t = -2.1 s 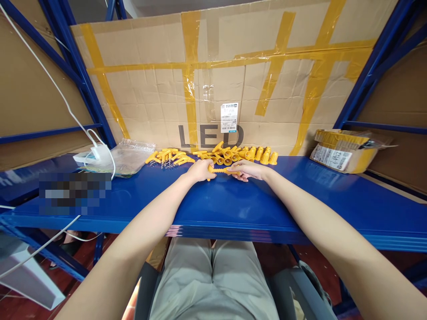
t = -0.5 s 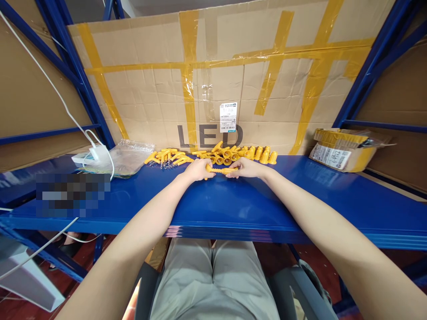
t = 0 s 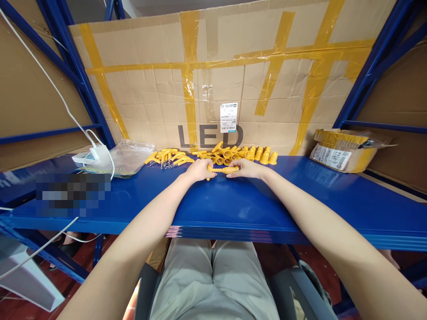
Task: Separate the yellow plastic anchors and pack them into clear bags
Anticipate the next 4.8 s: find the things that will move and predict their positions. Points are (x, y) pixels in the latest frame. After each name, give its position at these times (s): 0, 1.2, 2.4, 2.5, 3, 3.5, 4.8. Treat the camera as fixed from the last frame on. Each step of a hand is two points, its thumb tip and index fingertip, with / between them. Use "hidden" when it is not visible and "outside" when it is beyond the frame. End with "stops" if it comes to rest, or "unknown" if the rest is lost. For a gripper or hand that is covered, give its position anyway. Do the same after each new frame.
yellow plastic anchor assembly: (222, 170) (222, 171) (219, 164) (219, 162) (231, 139) (219, 144) hidden
left hand: (216, 175)/(212, 170) (217, 175)/(213, 170) (211, 169)/(211, 163) (211, 168)/(211, 158) (213, 167)/(213, 159) (214, 168)/(214, 162) (214, 170)/(215, 171)
right hand: (226, 177)/(229, 174) (226, 172)/(229, 178) (228, 164)/(229, 164) (229, 161)/(231, 160) (231, 143)/(232, 137) (220, 154)/(214, 148) (269, 162)/(266, 153)

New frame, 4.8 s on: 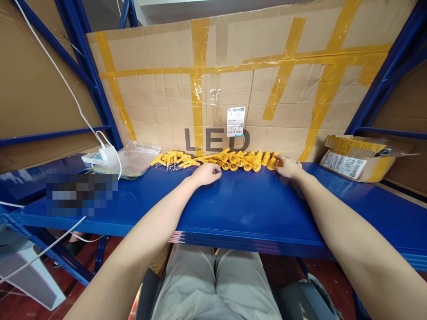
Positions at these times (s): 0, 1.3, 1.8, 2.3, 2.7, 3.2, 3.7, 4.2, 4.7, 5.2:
yellow handle with metal spiral screw: hidden (173, 162) (174, 151) (206, 158) (217, 173) (214, 174) (213, 174) (218, 174) stops
yellow flared plastic sleeve: (279, 164) (270, 167) (270, 167) (269, 167) (269, 167) (269, 167) (269, 168) (245, 174) (244, 173) (235, 175)
left hand: (220, 174)/(221, 175) (183, 165)/(175, 163) (177, 157)/(177, 155) (209, 157)/(209, 159) (220, 176)/(220, 172) (207, 172)/(209, 167) (206, 176)/(211, 168) (212, 178)/(214, 176) stops
right hand: (276, 168)/(273, 158) (259, 173)/(266, 171) (259, 174)/(266, 171) (259, 172)/(265, 169) (259, 174)/(266, 171) (259, 174)/(266, 172) (259, 176)/(266, 173) (249, 177)/(243, 173) (248, 176)/(243, 172) (237, 179)/(232, 172)

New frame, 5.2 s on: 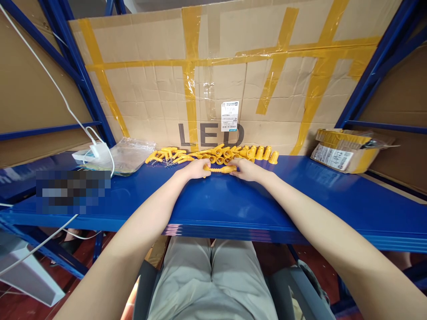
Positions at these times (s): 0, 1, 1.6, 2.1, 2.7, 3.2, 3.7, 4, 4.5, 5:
yellow handle with metal spiral screw: (213, 170) (212, 170) (212, 168) (212, 170) (212, 170) (213, 169) (213, 169) (213, 169) (217, 165) (222, 136)
yellow flared plastic sleeve: (229, 169) (228, 170) (228, 168) (229, 170) (229, 169) (229, 169) (229, 169) (229, 169) (230, 161) (231, 136)
left hand: (207, 174)/(211, 170) (208, 173)/(210, 172) (208, 173)/(210, 171) (208, 174)/(211, 172) (209, 174)/(211, 171) (215, 174)/(210, 170) (216, 174)/(210, 170) (217, 174)/(210, 170) (216, 166)/(213, 154) (212, 166)/(213, 164)
right hand: (231, 173)/(226, 167) (225, 170)/(228, 172) (225, 174)/(230, 171) (226, 178)/(229, 171) (226, 176)/(229, 170) (225, 173)/(228, 171) (225, 172)/(229, 173) (224, 172)/(230, 173) (234, 159)/(235, 155) (227, 140)/(225, 136)

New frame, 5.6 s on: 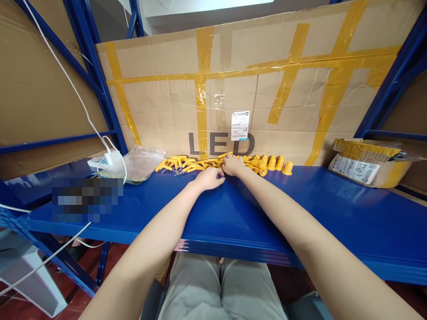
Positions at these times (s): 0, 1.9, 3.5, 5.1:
yellow handle with metal spiral screw: hidden hidden (182, 155) (208, 173)
yellow flared plastic sleeve: (288, 168) (288, 168) (288, 168) (273, 175)
left hand: (224, 179)/(224, 178) (209, 171)/(210, 167) (188, 153)/(186, 149) (202, 177)/(205, 169)
right hand: (223, 163)/(222, 162) (273, 173)/(276, 170) (275, 172)/(277, 170) (257, 175)/(264, 174)

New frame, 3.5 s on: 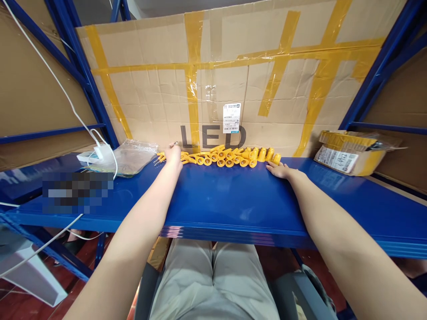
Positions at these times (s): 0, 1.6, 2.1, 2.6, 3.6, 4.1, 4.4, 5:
yellow handle with metal spiral screw: (174, 148) (201, 165) (206, 170) (209, 170) (213, 171) stops
yellow flared plastic sleeve: (276, 159) (262, 166) (245, 168) (231, 171) stops
left hand: (180, 146)/(177, 142) (195, 169)/(198, 161) (199, 173)/(203, 170) (204, 174)/(207, 171) (209, 175)/(211, 172) stops
right hand: (265, 163)/(268, 162) (247, 167)/(255, 165) (243, 177)/(244, 174) (237, 174)/(232, 169) (229, 175)/(225, 170) (229, 177)/(230, 170) (225, 173)/(229, 175) (226, 173)/(230, 176)

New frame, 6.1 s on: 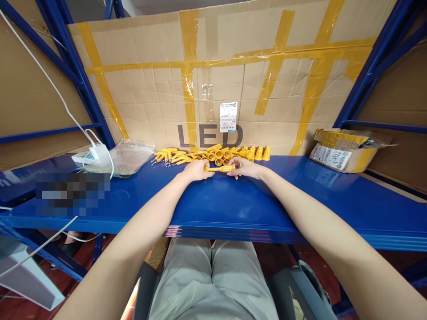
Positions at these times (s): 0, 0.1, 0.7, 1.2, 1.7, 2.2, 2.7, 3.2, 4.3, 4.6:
yellow handle with metal spiral screw: (211, 169) (211, 169) (211, 169) (211, 170) (211, 170) (212, 170) (216, 147) (220, 140) (217, 145) (217, 145)
yellow flared plastic sleeve: (227, 168) (227, 168) (226, 169) (226, 170) (226, 170) (227, 170) (233, 151) (229, 142) (223, 148) (223, 148)
left hand: (213, 174)/(209, 171) (214, 174)/(208, 171) (214, 174)/(207, 171) (214, 174)/(208, 172) (215, 175)/(209, 171) (215, 175)/(209, 171) (209, 162)/(206, 152) (209, 166)/(208, 163) (211, 169)/(210, 171) (211, 170)/(210, 171)
right hand: (227, 176)/(229, 166) (226, 175)/(229, 167) (225, 173)/(227, 170) (225, 174)/(227, 172) (223, 176)/(227, 173) (226, 179)/(224, 170) (232, 157)/(232, 151) (227, 145)/(228, 143) (258, 155)/(251, 148) (253, 153)/(254, 152)

